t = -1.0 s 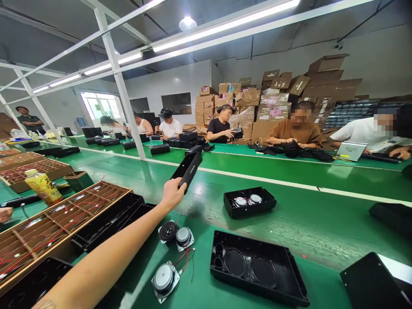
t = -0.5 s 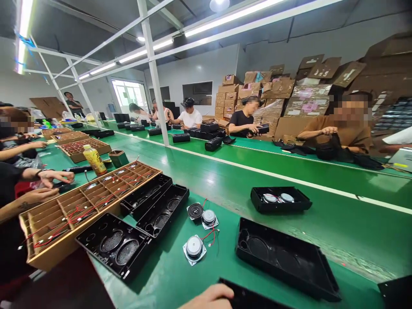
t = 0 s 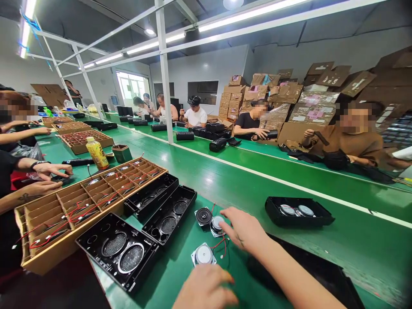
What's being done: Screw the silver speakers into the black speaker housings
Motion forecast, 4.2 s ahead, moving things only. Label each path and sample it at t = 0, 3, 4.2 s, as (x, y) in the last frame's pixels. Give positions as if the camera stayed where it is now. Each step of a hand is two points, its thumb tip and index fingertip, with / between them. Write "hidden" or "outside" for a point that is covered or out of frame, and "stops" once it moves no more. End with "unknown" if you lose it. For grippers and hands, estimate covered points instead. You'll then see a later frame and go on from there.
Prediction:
silver speaker with red wire: (203, 256) outside hidden
silver speaker with red wire: (219, 225) outside outside
left hand: (222, 298)/(226, 278) outside outside
right hand: (221, 225)/(222, 218) outside outside

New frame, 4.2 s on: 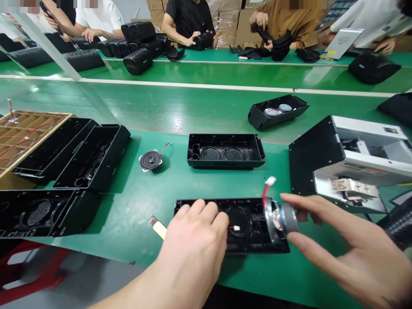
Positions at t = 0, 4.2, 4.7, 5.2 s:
silver speaker with red wire: (281, 220) (259, 224) stops
left hand: (217, 229)/(217, 236) (235, 238)/(266, 221) (248, 248)/(266, 222) (244, 241)/(266, 223)

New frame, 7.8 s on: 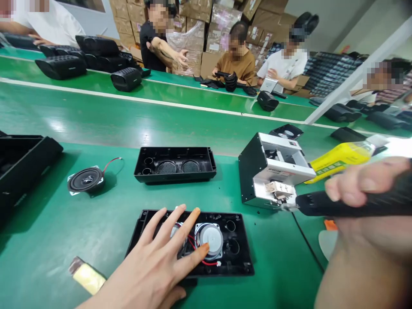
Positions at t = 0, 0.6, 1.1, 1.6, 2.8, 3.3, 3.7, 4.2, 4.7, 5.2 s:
black electric screwdriver: hidden hidden (217, 184) (198, 187) hidden hidden hidden (239, 149) (213, 155) (208, 158)
left hand: (171, 274)/(208, 247) (186, 282)/(209, 247) (183, 284)/(209, 244) (184, 274)/(208, 245) (170, 275)/(178, 236) unknown

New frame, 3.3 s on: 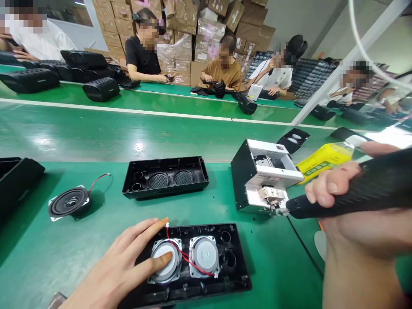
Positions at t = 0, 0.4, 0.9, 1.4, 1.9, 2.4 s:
black electric screwdriver: hidden hidden (218, 171) (195, 176) (189, 180) (183, 181)

